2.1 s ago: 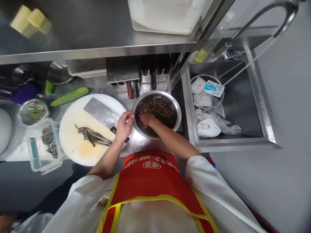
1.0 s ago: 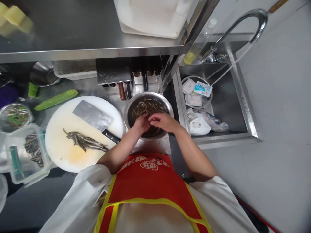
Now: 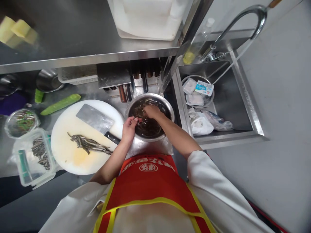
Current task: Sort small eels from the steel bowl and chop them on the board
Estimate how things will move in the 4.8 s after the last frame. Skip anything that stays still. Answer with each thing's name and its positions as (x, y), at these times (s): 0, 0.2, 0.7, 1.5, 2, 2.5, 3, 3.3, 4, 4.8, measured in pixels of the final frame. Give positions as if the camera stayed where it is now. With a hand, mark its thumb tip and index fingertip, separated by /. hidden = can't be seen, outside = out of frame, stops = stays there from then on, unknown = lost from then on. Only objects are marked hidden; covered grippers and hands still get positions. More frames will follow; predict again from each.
bunch of small eels: (138, 120) (137, 120) (147, 122) (149, 125) (143, 124) (131, 121) (130, 123) (131, 123) (140, 123) (144, 122)
left hand: (137, 118)/(137, 120) (137, 117)/(136, 119) (142, 115)/(144, 116) (143, 116)/(145, 116) (141, 114)/(141, 114) (129, 113)/(130, 113) (127, 116)/(128, 116) (129, 116)/(130, 116) (137, 117)/(139, 116) (143, 115)/(144, 114)
right hand: (144, 115)/(145, 113) (144, 113)/(145, 114) (143, 104)/(142, 106) (159, 135)/(155, 134) (155, 138)/(150, 138) (152, 127)/(149, 127) (149, 118)/(148, 118) (150, 116)/(147, 115) (151, 108)/(147, 103) (150, 128)/(145, 125)

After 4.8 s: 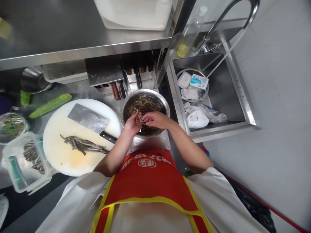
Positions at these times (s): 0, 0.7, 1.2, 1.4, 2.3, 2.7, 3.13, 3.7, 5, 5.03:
bunch of small eels: (140, 118) (132, 120) (136, 120) (136, 120) (141, 119) (131, 117) (133, 118) (141, 120) (141, 123) (141, 123)
left hand: (138, 112)/(139, 111) (131, 114)/(130, 113) (135, 115)/(134, 114) (135, 114)/(134, 114) (139, 113)/(140, 113) (130, 110)/(129, 110) (133, 113)/(132, 113) (138, 115)/(140, 114) stops
right hand: (146, 125)/(141, 122) (147, 115)/(147, 116) (147, 102)/(148, 106) (151, 98)/(152, 103) (144, 124)/(141, 123) (148, 127)/(145, 125) (147, 104)/(147, 103) (139, 103)/(138, 106) (152, 137)/(153, 141) (152, 138)/(152, 140)

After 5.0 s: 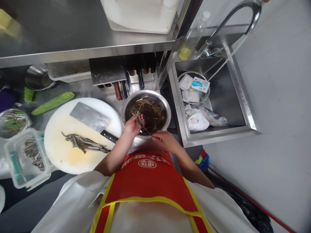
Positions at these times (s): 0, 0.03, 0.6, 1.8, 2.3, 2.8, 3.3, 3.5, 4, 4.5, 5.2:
bunch of small eels: (142, 123) (141, 123) (93, 144) (82, 146) (81, 144) hidden hidden hidden hidden hidden hidden
bunch of small eels: hidden hidden hidden hidden hidden hidden (149, 113) (150, 116) (149, 114) (144, 121) (134, 121)
left hand: (138, 114)/(138, 113) (138, 114)/(138, 113) (85, 138)/(86, 134) (68, 145)/(61, 145) (88, 152)/(83, 152) (113, 136)/(108, 131) (142, 115)/(144, 115) (146, 113)/(147, 114) (144, 115)/(141, 114) (145, 118)/(145, 119) (135, 113)/(134, 115)
right hand: (152, 138)/(152, 141) (152, 138)/(152, 141) (152, 137)/(150, 135) (152, 136)/(150, 134) (151, 136)/(148, 134) (147, 116)/(145, 115) (147, 111)/(146, 110) (150, 113)/(150, 112) (155, 115)/(155, 114) (147, 129)/(143, 126) (153, 110)/(150, 109)

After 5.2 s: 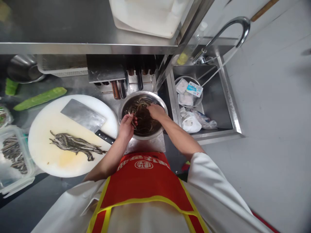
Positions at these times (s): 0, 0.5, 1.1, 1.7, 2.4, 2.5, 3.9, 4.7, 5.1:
bunch of small eels: (133, 121) (133, 120) (142, 123) (141, 122) (138, 122) (138, 122) (116, 123) (116, 123) (126, 120)
left hand: (133, 114)/(132, 116) (132, 113)/(134, 114) (141, 116)/(144, 116) (140, 115)/(141, 116) (138, 115)/(137, 114) (138, 116)/(137, 115) (112, 115)/(111, 115) (113, 115)/(112, 115) (124, 114)/(123, 113)
right hand: (151, 111)/(148, 110) (148, 105)/(147, 107) (143, 106)/(144, 110) (142, 117)/(141, 121) (154, 120)/(151, 120) (155, 116)/(153, 117) (145, 114)/(141, 112) (149, 109)/(147, 108) (147, 104)/(145, 101)

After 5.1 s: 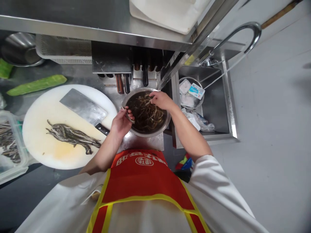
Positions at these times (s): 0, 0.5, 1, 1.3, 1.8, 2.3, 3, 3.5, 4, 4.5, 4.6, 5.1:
bunch of small eels: (129, 116) (143, 114) (142, 117) (138, 113) (131, 108) (132, 115) (143, 119) (137, 118) (135, 114) (144, 119) stops
left hand: (127, 109)/(127, 108) (140, 108)/(144, 107) (140, 108)/(140, 106) (137, 103)/(137, 102) (131, 105)/(129, 103) (132, 109)/(132, 108) (140, 112)/(144, 110) (134, 108)/(134, 105) (135, 108)/(135, 106) (142, 113)/(144, 111) (144, 113)/(146, 111) (139, 110)/(143, 110)
right hand: (151, 101)/(148, 98) (147, 108)/(142, 104) (146, 125)/(144, 113) (146, 127)/(146, 115) (148, 118)/(147, 114) (149, 101)/(150, 105) (145, 119)/(143, 121) (146, 129)/(143, 126) (150, 113)/(149, 114) (154, 101)/(150, 102) (152, 103)/(148, 103) (153, 130)/(148, 131)

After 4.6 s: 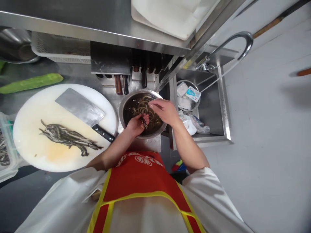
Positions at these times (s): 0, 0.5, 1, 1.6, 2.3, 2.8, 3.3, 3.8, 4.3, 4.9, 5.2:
bunch of small eels: (144, 121) (143, 121) (142, 121) (133, 118) (141, 119) (141, 122) (131, 117) (133, 117) (144, 123) (143, 120) (142, 122)
left hand: (142, 115)/(144, 113) (138, 112)/(142, 111) (135, 108)/(136, 107) (133, 112)/(134, 111) (136, 111)/(142, 111) (141, 114)/(141, 112) (130, 109)/(131, 108) (132, 110)/(132, 109) (142, 115)/(144, 115) (137, 112)/(142, 112) (138, 109)/(140, 110)
right hand: (151, 105)/(147, 106) (151, 132)/(147, 133) (155, 130)/(152, 130) (152, 110)/(150, 110) (147, 118)/(144, 119) (149, 133)/(146, 132) (148, 117)/(147, 115) (151, 108)/(149, 109) (151, 102)/(152, 101) (152, 119)/(150, 118) (152, 133)/(149, 133)

